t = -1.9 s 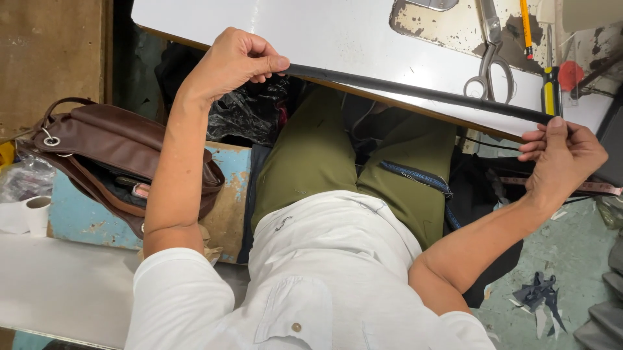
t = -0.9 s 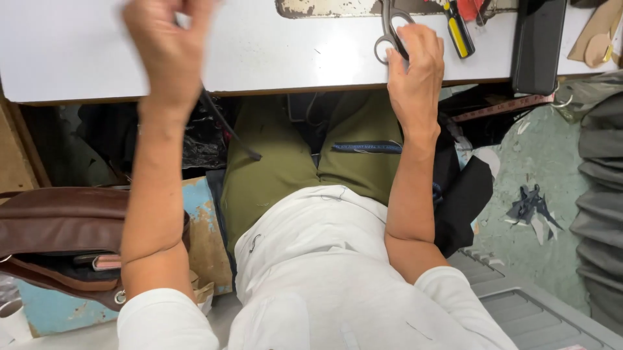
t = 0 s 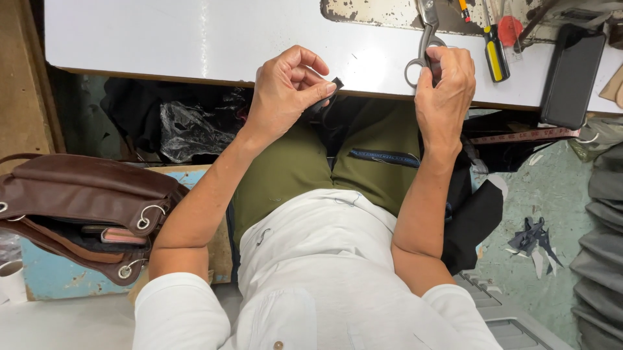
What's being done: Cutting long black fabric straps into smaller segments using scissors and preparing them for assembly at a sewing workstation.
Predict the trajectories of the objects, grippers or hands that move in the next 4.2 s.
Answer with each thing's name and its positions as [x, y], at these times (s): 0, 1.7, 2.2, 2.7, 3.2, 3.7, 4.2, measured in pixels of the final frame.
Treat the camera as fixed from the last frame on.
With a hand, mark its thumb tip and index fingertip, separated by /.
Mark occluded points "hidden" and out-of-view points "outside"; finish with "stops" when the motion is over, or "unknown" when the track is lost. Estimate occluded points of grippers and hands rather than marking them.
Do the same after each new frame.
long black fabric strap: [326, 95] [317, 28] outside [317, 40] [320, 39] [323, 44] [326, 55]
left hand: [335, 86]/[325, 78] outside outside outside outside stops
right hand: [433, 73]/[428, 57] [319, 124]/[306, 108] [349, 118]/[347, 98] [539, 80]/[586, 89] [547, 67]/[587, 79] [551, 65]/[591, 76] [517, 96]/[551, 93]

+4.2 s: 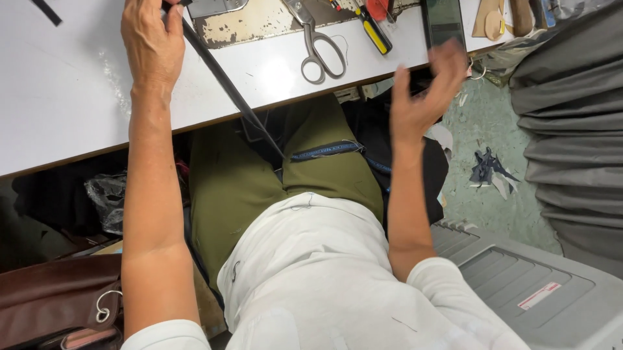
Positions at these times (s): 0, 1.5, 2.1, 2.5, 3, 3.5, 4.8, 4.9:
long black fabric strap: [224, 83] [221, 67] [216, 106] [199, 106] [96, 84] [150, 88] [213, 82] [169, 60]
left hand: [176, 6]/[171, 3] [180, 44]/[184, 55] [209, 80]/[187, 59] [117, 3]/[121, 19] outside [157, 92]/[165, 89] [211, 88]/[211, 91] [174, 66]/[175, 71]
right hand: [399, 66]/[425, 53] [258, 103]/[247, 112] [261, 160]/[253, 171] [285, 183]/[279, 189] [283, 172]/[279, 165] [316, 83]/[317, 62] [287, 125]/[290, 112] [301, 136]/[301, 133]

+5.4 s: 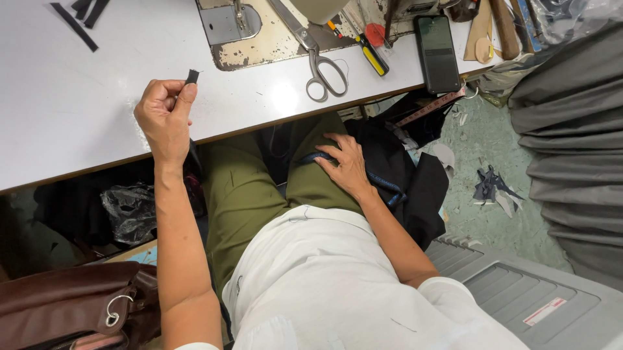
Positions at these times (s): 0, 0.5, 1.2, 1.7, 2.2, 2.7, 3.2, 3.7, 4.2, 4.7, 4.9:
long black fabric strap: [192, 79] [184, 77] [191, 76] [192, 75] [186, 76] [189, 80] [236, 139] [238, 163] [201, 205] [235, 152] [263, 159]
blue printed ribbon: [319, 157] [380, 154] [397, 186] stops
thin metal loop turner wire: hidden hidden hidden [463, 93] [469, 85] [474, 91] [484, 138] [252, 166] [245, 135] [288, 139] [360, 115]
left hand: [192, 83]/[192, 89] [186, 83]/[183, 91] [193, 80]/[189, 91] [194, 79]/[190, 90] [187, 83]/[185, 87] [189, 86]/[190, 93] [236, 147]/[236, 147] [249, 161]/[250, 154] [274, 164]/[272, 157] [245, 160]/[242, 153] [254, 184]/[250, 172]
right hand: [317, 159]/[316, 149] [372, 147]/[373, 146] [471, 125]/[467, 122] [456, 96]/[464, 93] [467, 90]/[472, 91] [482, 80]/[490, 73] [488, 134]/[509, 143] [325, 200]/[324, 196] [289, 185]/[278, 189] [233, 153]/[236, 142] [282, 113]/[290, 110]

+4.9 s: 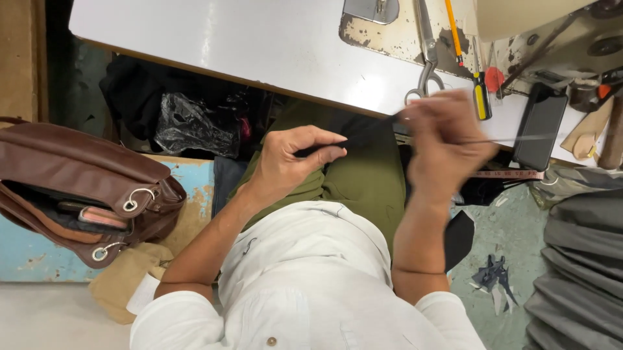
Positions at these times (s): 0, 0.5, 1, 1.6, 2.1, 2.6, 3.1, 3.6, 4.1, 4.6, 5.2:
long black fabric strap: [365, 134] [412, 180] [365, 63] [385, 51] [363, 44] [363, 47] [360, 46] [359, 48] [363, 51] [353, 51] [330, 33]
thin metal loop turner wire: [492, 141] hidden hidden hidden hidden [353, 115] [351, 120] [351, 122] [352, 130] [341, 143] [342, 141]
left hand: [341, 153]/[343, 140] [308, 219]/[312, 213] [319, 67]/[325, 61] [329, 41]/[332, 17] [323, 35]/[319, 17] [327, 55]/[325, 36] [323, 57]/[320, 35] [327, 65]/[322, 45] [342, 88]/[323, 49] [333, 98]/[311, 69] [333, 118]/[324, 89]
right hand: [409, 101]/[423, 103] [580, 55]/[583, 65] [566, 214]/[552, 208] [543, 169]/[533, 174] [513, 187]/[495, 167] [369, 162]/[367, 143] [370, 165]/[369, 148] [367, 162]/[368, 149] [357, 166]/[360, 160] [347, 188]/[338, 177] [345, 178]/[345, 160]

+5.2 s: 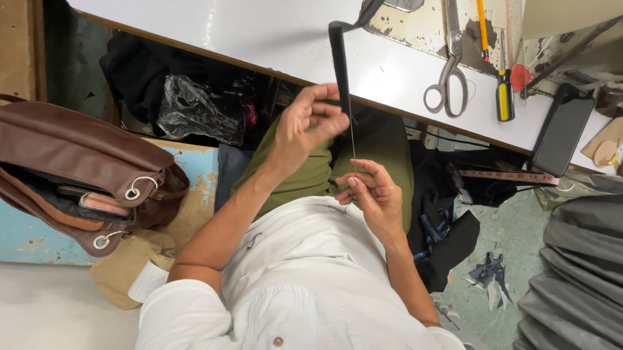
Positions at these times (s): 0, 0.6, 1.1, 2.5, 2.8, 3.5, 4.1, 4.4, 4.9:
long black fabric strap: [349, 27] [329, 17] [315, 32] [313, 95] [317, 103] [309, 99] [310, 121] [319, 146] [315, 142]
thin metal loop turner wire: [352, 142] [340, 136] [339, 145] [313, 162] [315, 164] [311, 156] stops
left hand: [346, 120]/[337, 87] [321, 68]/[320, 39] [332, 95]/[319, 57] [323, 114]/[321, 118] [325, 140]/[321, 141] [317, 113]/[319, 120] [322, 95]/[324, 96] [326, 128]/[324, 131] [324, 99]/[325, 93]
right hand: [353, 180]/[353, 162] [347, 188]/[345, 173] [342, 185]/[340, 169] [312, 207]/[316, 204] [313, 185]/[315, 172] [310, 179]/[313, 176] [311, 170]/[316, 174] [315, 152]/[317, 144] [310, 159]/[316, 159]

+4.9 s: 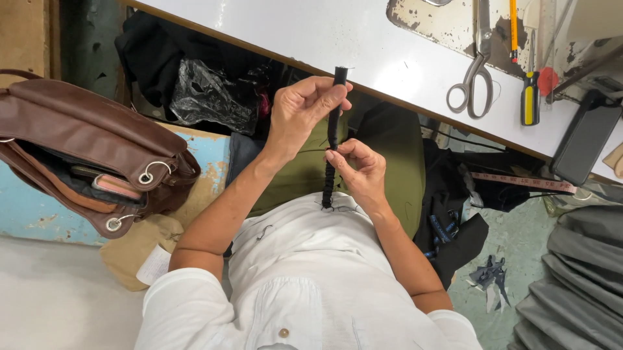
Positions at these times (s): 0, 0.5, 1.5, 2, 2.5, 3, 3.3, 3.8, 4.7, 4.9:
left hand: [348, 93]/[349, 86] [347, 99]/[340, 85] [340, 88]/[339, 85] [339, 87]/[339, 83] [332, 86]/[334, 83] [332, 90]/[333, 79] [330, 89]/[328, 74] [312, 80]/[322, 81] [313, 73]/[314, 84] [305, 73]/[311, 87]
right hand: [325, 154]/[331, 153] [328, 156]/[334, 157] [326, 155]/[330, 149] [332, 153]/[339, 133] [333, 153]/[337, 135] [333, 149]/[335, 135] stops

